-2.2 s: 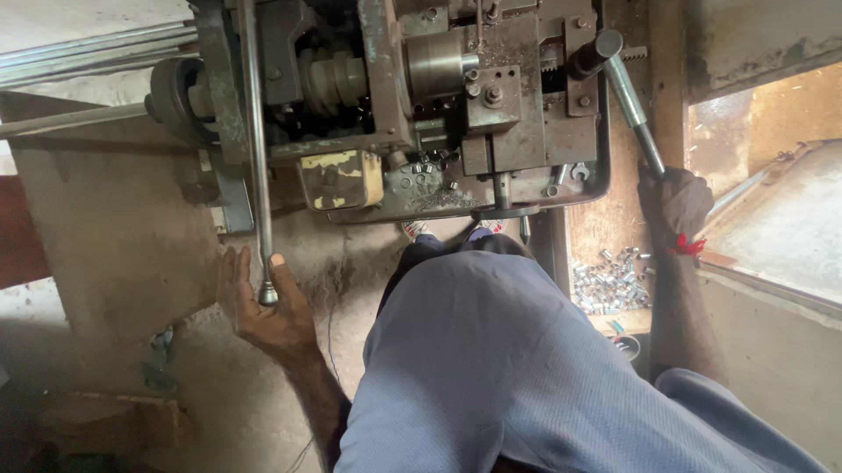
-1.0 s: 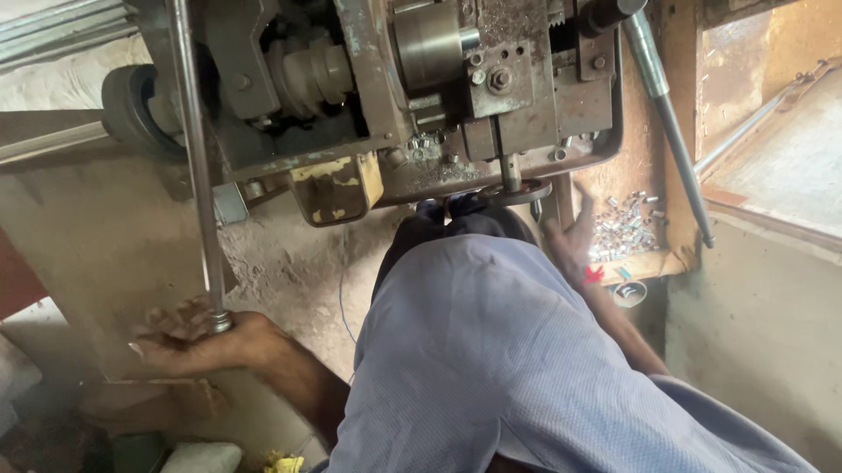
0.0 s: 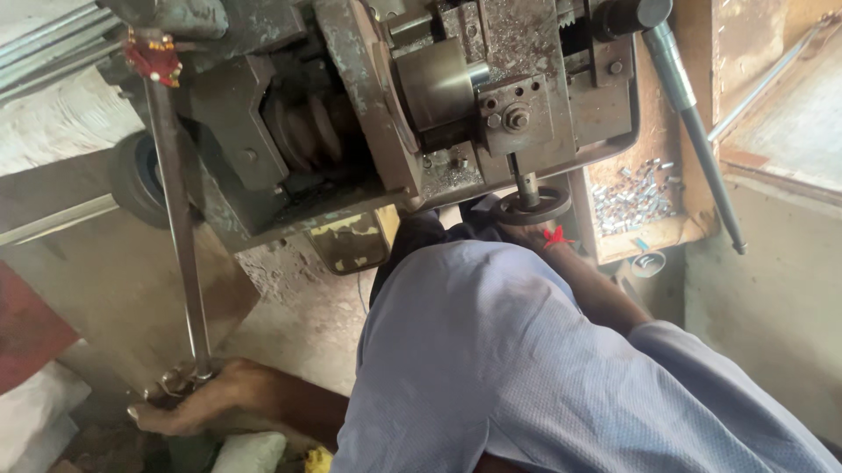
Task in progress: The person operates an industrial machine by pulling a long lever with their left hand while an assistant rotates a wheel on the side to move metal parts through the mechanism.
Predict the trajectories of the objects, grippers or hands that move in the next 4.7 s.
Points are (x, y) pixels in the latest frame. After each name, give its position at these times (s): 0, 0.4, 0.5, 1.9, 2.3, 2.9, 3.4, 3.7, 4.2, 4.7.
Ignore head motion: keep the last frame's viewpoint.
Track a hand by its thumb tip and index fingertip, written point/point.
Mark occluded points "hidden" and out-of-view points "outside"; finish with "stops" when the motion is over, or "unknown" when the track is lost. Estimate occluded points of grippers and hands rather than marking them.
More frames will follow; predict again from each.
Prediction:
long steel lever with knob: (178, 217) (185, 226) (185, 224) (190, 214) (188, 208) (192, 202) (190, 189) (192, 183) (202, 182) (195, 181)
round metal handwheel: (531, 206) (532, 203) (534, 205) (527, 184) (527, 183) (528, 181) (526, 183) (523, 180) (523, 164) (515, 160)
left hand: (134, 413)/(137, 391) (132, 416)/(153, 398) (129, 414)/(152, 396) (125, 391)/(145, 375) (122, 384)/(147, 368) (121, 375)/(146, 358) (116, 360)/(133, 347) (123, 349)/(146, 339) (114, 336)/(130, 325) (103, 332)/(129, 324)
right hand: (512, 227)/(510, 223) (486, 225)/(482, 221) (494, 235)/(490, 230) (579, 198)/(552, 200) (593, 191)/(557, 224) (595, 187)/(559, 221) (540, 214)/(535, 212) (507, 219)/(510, 221) (520, 231)/(522, 212) (552, 205)/(536, 215)

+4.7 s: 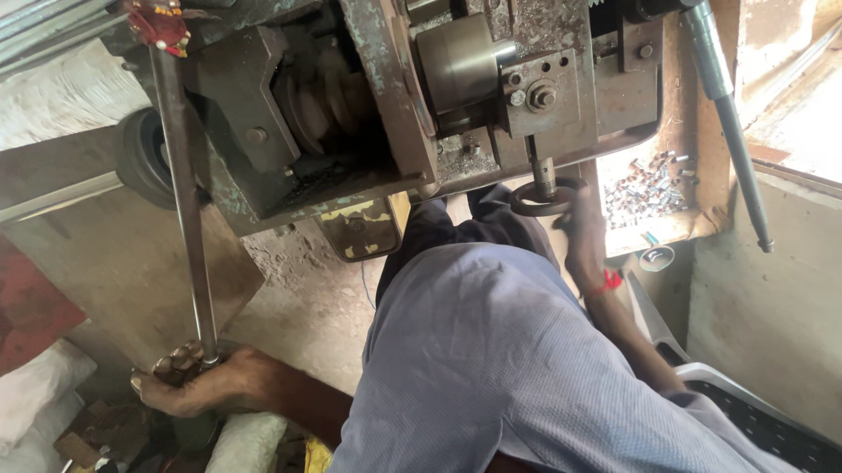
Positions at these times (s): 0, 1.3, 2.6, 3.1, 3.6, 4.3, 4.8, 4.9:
long steel lever with knob: (187, 206) (187, 173) stops
left hand: (134, 385)/(157, 370) (122, 348)/(147, 340) (116, 346)/(123, 331) (117, 350)/(130, 330) (124, 337)/(142, 331) (111, 351)/(123, 330) (118, 347)/(121, 327) (117, 347)/(120, 330)
right hand: (579, 194)/(558, 197) (524, 221)/(516, 216) (607, 165)/(568, 191) (529, 192)/(531, 189) (514, 208)/(506, 211) (518, 204)/(517, 194) (607, 167)/(565, 183) (608, 169)/(566, 191)

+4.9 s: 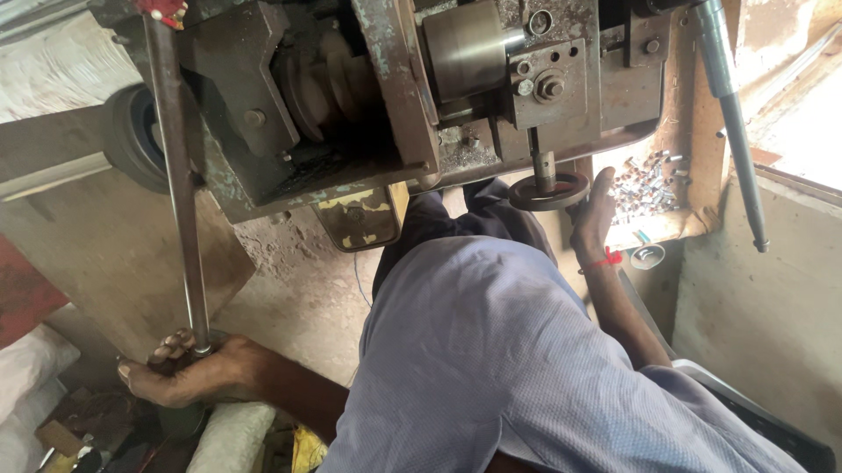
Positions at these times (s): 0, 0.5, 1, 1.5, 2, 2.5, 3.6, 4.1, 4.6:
left hand: (125, 374)/(126, 355) (130, 373)/(131, 354) (138, 368)/(154, 356) (125, 372)/(128, 352) (125, 375)/(129, 351) (129, 371)/(130, 351) (125, 376)/(142, 360) (129, 371)/(134, 354) (126, 370)/(129, 351)
right hand: (614, 172)/(569, 191) (528, 200)/(523, 198) (518, 204)/(519, 189) (570, 206)/(555, 194) (602, 178)/(567, 178) (616, 170)/(571, 189) (521, 204)/(515, 197) (533, 209)/(527, 213) (615, 171)/(568, 185)

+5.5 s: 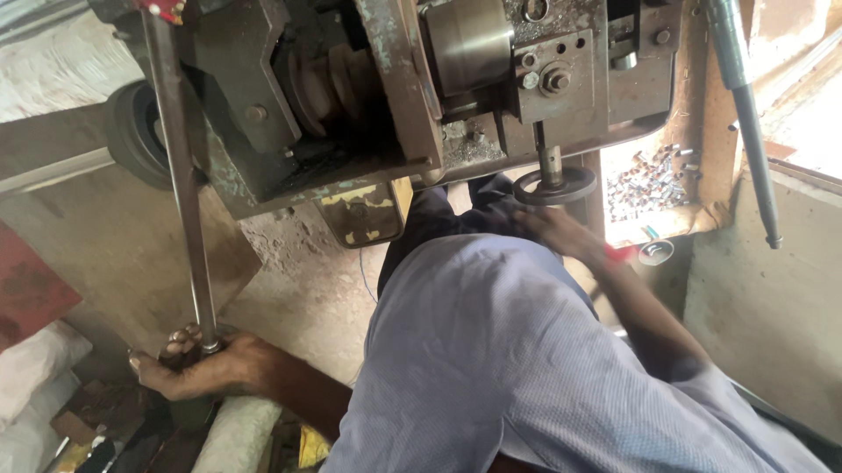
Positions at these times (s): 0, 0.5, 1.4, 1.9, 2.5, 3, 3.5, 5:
right hand: (541, 218)/(534, 212) (547, 214)/(536, 204) (623, 167)/(577, 176) (519, 185)/(521, 183) (545, 187)/(545, 179) (526, 202)/(530, 185) (622, 165)/(578, 172) (550, 221)/(544, 202)

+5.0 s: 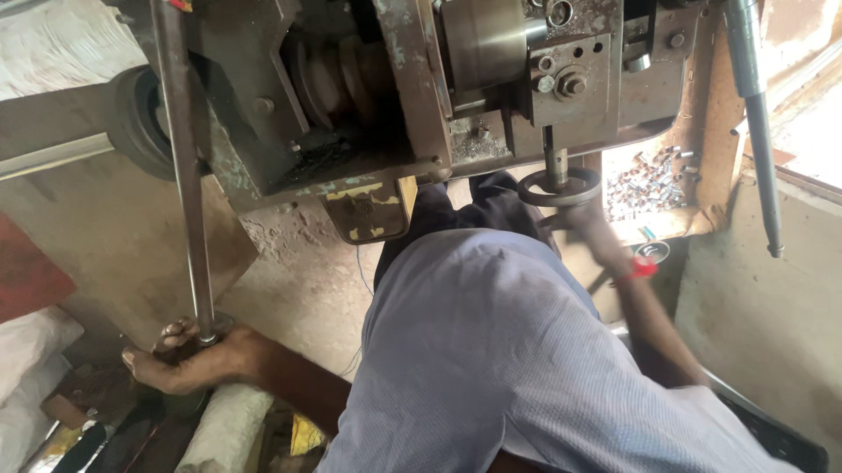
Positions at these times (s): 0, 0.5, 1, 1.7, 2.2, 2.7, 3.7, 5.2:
right hand: (553, 218)/(548, 199) (608, 170)/(574, 173) (631, 162)/(579, 173) (520, 214)/(515, 202) (541, 219)/(550, 197) (607, 172)/(575, 172) (525, 189)/(529, 187) (626, 167)/(580, 170)

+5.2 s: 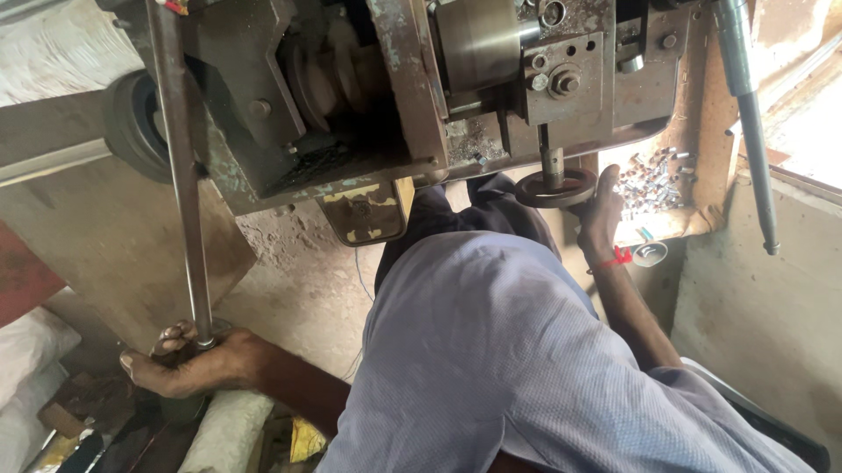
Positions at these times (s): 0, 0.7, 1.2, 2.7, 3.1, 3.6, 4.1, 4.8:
left hand: (133, 364)/(128, 345) (132, 359)/(138, 344) (150, 365)/(147, 344) (136, 359)/(134, 338) (130, 357)/(130, 339) (141, 362)/(147, 346) (127, 360)/(126, 345) (131, 363)/(128, 344)
right hand: (619, 169)/(575, 173) (508, 200)/(516, 185) (527, 194)/(538, 189) (618, 171)/(575, 189) (577, 190)/(565, 184) (545, 197)/(547, 180) (522, 202)/(520, 192) (623, 166)/(574, 177)

